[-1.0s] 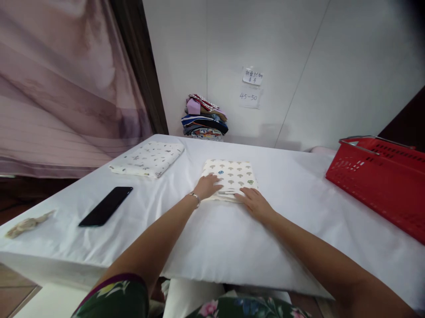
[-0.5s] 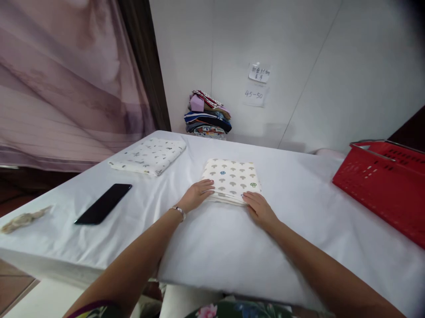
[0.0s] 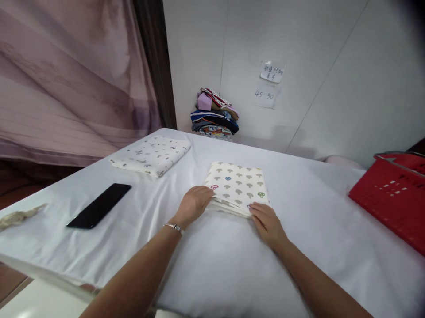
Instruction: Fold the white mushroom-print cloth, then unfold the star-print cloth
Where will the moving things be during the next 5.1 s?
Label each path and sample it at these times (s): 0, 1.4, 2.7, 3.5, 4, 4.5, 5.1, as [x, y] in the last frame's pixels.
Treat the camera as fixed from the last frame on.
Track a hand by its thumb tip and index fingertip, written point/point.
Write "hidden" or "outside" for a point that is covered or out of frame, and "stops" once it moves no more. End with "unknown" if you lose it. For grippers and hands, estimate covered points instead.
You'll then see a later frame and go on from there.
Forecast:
left hand: [211, 198]/[216, 195] [225, 207]/[230, 208] [223, 205]/[225, 207] [217, 205]/[221, 202] [208, 201]/[213, 201] [205, 191]/[202, 188] [204, 190]/[200, 177]
right hand: [256, 218]/[248, 211] [244, 189]/[243, 180] [216, 180]/[217, 171] [263, 218]/[257, 204] [267, 215]/[256, 205] [264, 216]/[260, 204] [261, 223]/[260, 206]

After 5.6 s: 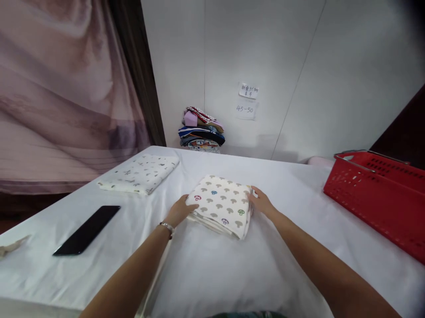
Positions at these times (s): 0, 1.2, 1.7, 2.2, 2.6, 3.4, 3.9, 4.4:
left hand: [198, 204]/[190, 196] [215, 229]/[214, 217] [214, 234]/[217, 229] [219, 242]/[220, 232] [215, 233]/[218, 228] [218, 236]/[222, 227] [223, 235]/[224, 227] [222, 234]/[223, 229]
right hand: [248, 194]/[250, 187] [239, 223]/[233, 216] [245, 222]/[237, 219] [245, 227]/[238, 225] [244, 225]/[238, 221] [244, 229]/[236, 222] [242, 224]/[237, 221] [244, 231]/[236, 222]

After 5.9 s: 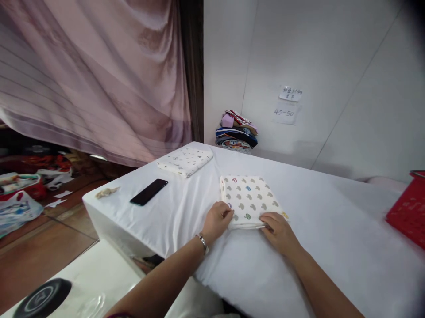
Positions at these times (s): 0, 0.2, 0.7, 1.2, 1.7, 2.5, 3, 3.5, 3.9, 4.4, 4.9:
white mushroom-print cloth: [250, 201] [250, 200] [250, 200] [250, 200] [249, 200] [250, 200] [250, 200] [251, 200] [250, 201] [259, 207] [265, 208]
left hand: [231, 211]/[232, 216] [227, 198]/[225, 201] [227, 195]/[223, 199] [224, 187]/[222, 190] [225, 182]/[222, 186] [225, 176]/[221, 181] [224, 177]/[219, 178] [232, 183]/[231, 177] [227, 179]/[224, 175] [230, 191]/[225, 189] [224, 207]/[231, 196]
right hand: [264, 225]/[260, 220] [263, 226]/[259, 218] [261, 228]/[256, 216] [262, 227]/[256, 216] [262, 227]/[256, 215] [261, 226]/[255, 215] [262, 226]/[255, 215] [261, 227]/[255, 216] [278, 212]/[279, 205] [293, 207]/[295, 201] [264, 224]/[257, 220]

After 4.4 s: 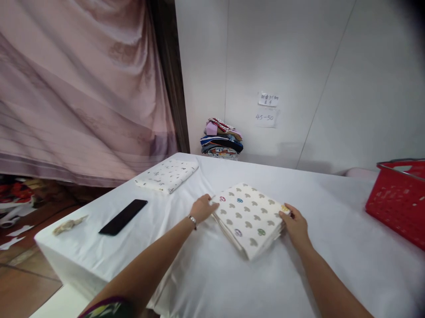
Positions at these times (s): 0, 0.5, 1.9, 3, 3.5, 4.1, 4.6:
left hand: [217, 203]/[212, 202] [211, 223]/[218, 209] [219, 233]/[235, 227] [227, 236]/[233, 229] [224, 214]/[221, 206] [236, 214]/[235, 202] [233, 191]/[226, 191]
right hand: [282, 212]/[284, 206] [252, 239]/[246, 234] [264, 263]/[255, 240] [280, 266]/[274, 242] [281, 227]/[286, 214] [262, 224]/[265, 213] [278, 202]/[287, 199]

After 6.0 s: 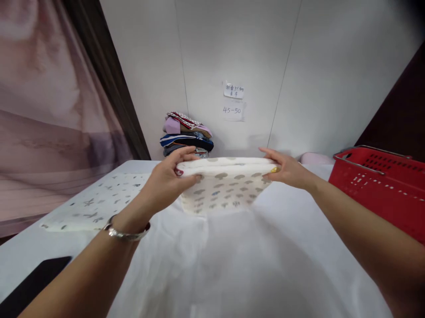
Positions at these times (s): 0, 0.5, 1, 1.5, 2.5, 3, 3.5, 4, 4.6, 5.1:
white mushroom-print cloth: [224, 183] [223, 220] stops
left hand: [200, 175]/[194, 150] [194, 262]/[213, 241] [207, 251]/[214, 240] [210, 251]/[219, 241] [213, 244]/[215, 228] stops
right hand: [266, 174]/[260, 149] [266, 241]/[252, 234] [264, 243]/[256, 236] [258, 219]/[260, 221] [254, 207]/[256, 212] [252, 205]/[253, 210] [245, 201]/[251, 205] [245, 196]/[249, 201] [244, 191]/[247, 196] [239, 197]/[242, 187]

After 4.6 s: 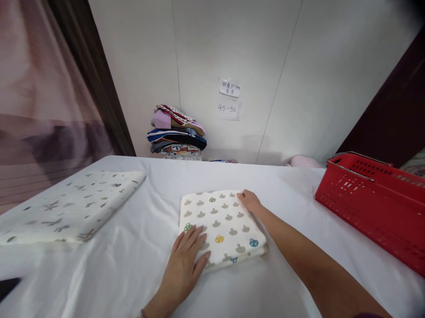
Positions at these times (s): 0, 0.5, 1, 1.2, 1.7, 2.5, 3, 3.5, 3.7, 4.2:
left hand: [205, 254]/[208, 237] [205, 254]/[208, 237] [205, 254]/[208, 237] [205, 254]/[208, 238] [206, 255]/[208, 238] [183, 284]/[199, 257] [183, 276]/[190, 248] [182, 278]/[187, 248] [180, 276]/[180, 249] [192, 261]/[185, 245]
right hand: [239, 194]/[241, 199] [234, 200]/[237, 190] [226, 221]/[230, 205] [226, 223]/[230, 206] [233, 249]/[230, 229] [237, 262]/[230, 240] [238, 262]/[231, 240] [239, 266]/[231, 240] [254, 238]/[250, 223] [261, 245]/[257, 226]

